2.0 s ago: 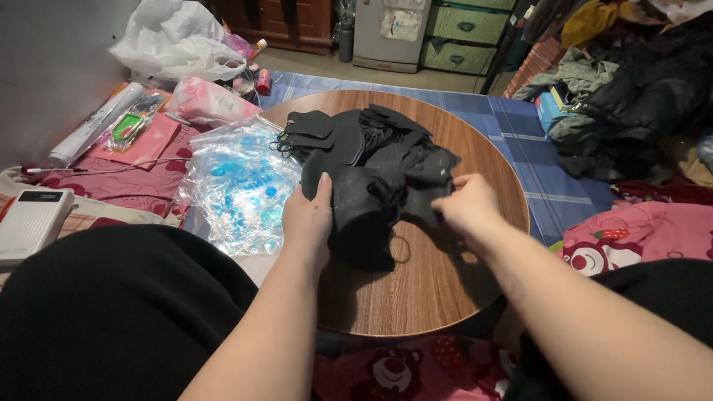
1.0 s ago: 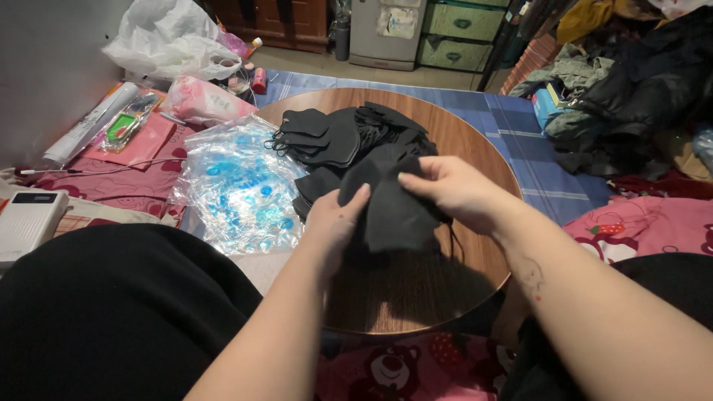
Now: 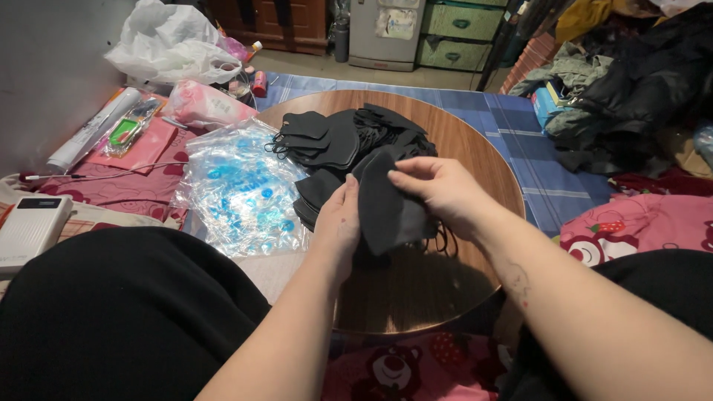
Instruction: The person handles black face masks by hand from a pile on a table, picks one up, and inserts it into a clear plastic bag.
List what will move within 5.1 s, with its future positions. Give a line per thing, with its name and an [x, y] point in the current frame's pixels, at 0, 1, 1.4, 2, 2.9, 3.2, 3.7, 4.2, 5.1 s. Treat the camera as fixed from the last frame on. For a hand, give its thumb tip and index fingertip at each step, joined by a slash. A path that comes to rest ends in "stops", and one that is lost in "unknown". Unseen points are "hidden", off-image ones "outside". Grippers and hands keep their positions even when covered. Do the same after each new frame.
stack of black face masks: [369, 184] [389, 210] [391, 210] [380, 207] [355, 196] [354, 197] [357, 200] [361, 211] [349, 178]
black face mask: hidden hidden hidden hidden [415, 191] [416, 190] [421, 176] [386, 178] [389, 197]
left hand: [352, 171]/[367, 182] [372, 169]/[392, 177] [379, 182]/[379, 178] [369, 173]/[368, 175] [329, 166]/[325, 173] [330, 168]/[325, 176] [334, 169]/[328, 177] [354, 169]/[349, 177] [358, 170]/[346, 170]
right hand: [391, 176]/[392, 165] [386, 180]/[395, 175] [391, 176]/[400, 156] [372, 190]/[379, 184] [415, 207]/[441, 195] [403, 220]/[422, 207] [438, 146]/[446, 146] [409, 153]/[422, 151] [436, 152]/[418, 134]

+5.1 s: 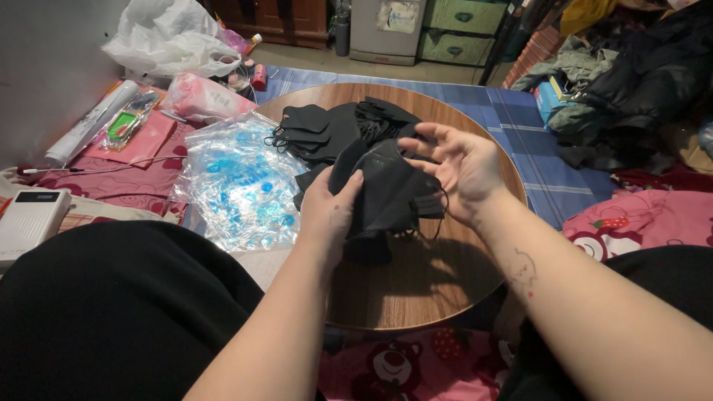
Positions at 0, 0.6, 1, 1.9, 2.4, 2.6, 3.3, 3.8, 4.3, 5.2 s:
stack of black face masks: [350, 173] [353, 176] [385, 196] [390, 200] [350, 172] [323, 167] [326, 175] [335, 179] [358, 185] [353, 175]
black face mask: [365, 250] [365, 250] [365, 250] [365, 250] [365, 250] [365, 250] [358, 223] [416, 171] [389, 197] [388, 207]
left hand: [359, 164]/[347, 164] [367, 161]/[371, 165] [348, 157]/[392, 169] [378, 165]/[382, 165] [328, 141]/[324, 137] [301, 143]/[296, 141] [301, 151]/[297, 151] [313, 155]/[311, 154] [375, 160]/[369, 162] [349, 169]/[344, 169]
right hand: [439, 146]/[420, 128] [390, 155]/[396, 149] [393, 166]/[397, 159] [390, 169]/[389, 172] [398, 153]/[399, 167] [369, 225]/[391, 213] [386, 210]/[397, 213] [437, 126]/[446, 131] [374, 174]/[387, 152] [388, 186]/[412, 178]

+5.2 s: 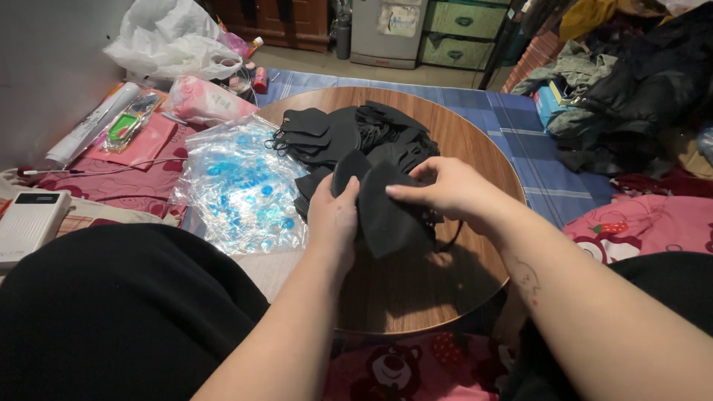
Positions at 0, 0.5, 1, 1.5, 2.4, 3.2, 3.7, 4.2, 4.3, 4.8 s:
stack of black face masks: [354, 178] [347, 187] [363, 186] [388, 199] [393, 203] [321, 175] [329, 182] [327, 188] [327, 188] [332, 191]
black face mask: [392, 212] [400, 169] [392, 196] [394, 200] hidden hidden hidden hidden hidden hidden
left hand: [351, 172]/[345, 172] [332, 175]/[325, 175] [383, 177]/[377, 169] [355, 164]/[388, 172] [382, 177]/[372, 176] [290, 153]/[293, 152] [301, 158]/[303, 159] [299, 162]/[300, 164] stops
right hand: [389, 189]/[412, 181] [420, 151]/[419, 151] [396, 174]/[401, 169] [398, 175]/[407, 170] [393, 175]/[403, 166] [378, 214]/[383, 206] [373, 234]/[384, 220] [389, 232]/[403, 240] [400, 223]/[414, 233] [398, 217]/[416, 187]

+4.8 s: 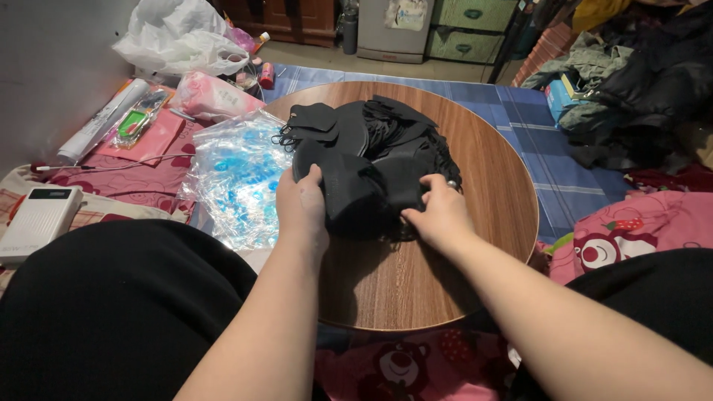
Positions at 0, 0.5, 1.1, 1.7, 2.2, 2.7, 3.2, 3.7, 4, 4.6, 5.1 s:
stack of black face masks: [340, 187] [343, 189] [348, 191] [357, 177] [386, 194] [392, 199] [388, 187] [405, 196] [411, 188] [406, 190] [403, 184]
black face mask: [403, 184] [415, 194] [414, 191] [397, 177] [392, 193] hidden hidden hidden hidden hidden hidden
left hand: [312, 161]/[310, 164] [317, 163]/[314, 165] [325, 167]/[322, 169] [356, 164]/[355, 160] [348, 153]/[384, 165] [383, 170]/[374, 168] [365, 156]/[359, 152] [389, 150]/[385, 163] [323, 162]/[367, 170] [380, 171]/[369, 181] [227, 194]/[213, 190]
right hand: [406, 213]/[424, 183] [433, 189]/[454, 176] [419, 205]/[442, 175] [403, 147]/[407, 145] [389, 171]/[396, 164] [390, 179]/[403, 158] [404, 166]/[413, 170] [403, 172]/[411, 180] [410, 153]/[425, 165] [394, 169]/[400, 171] [403, 165]/[408, 164]

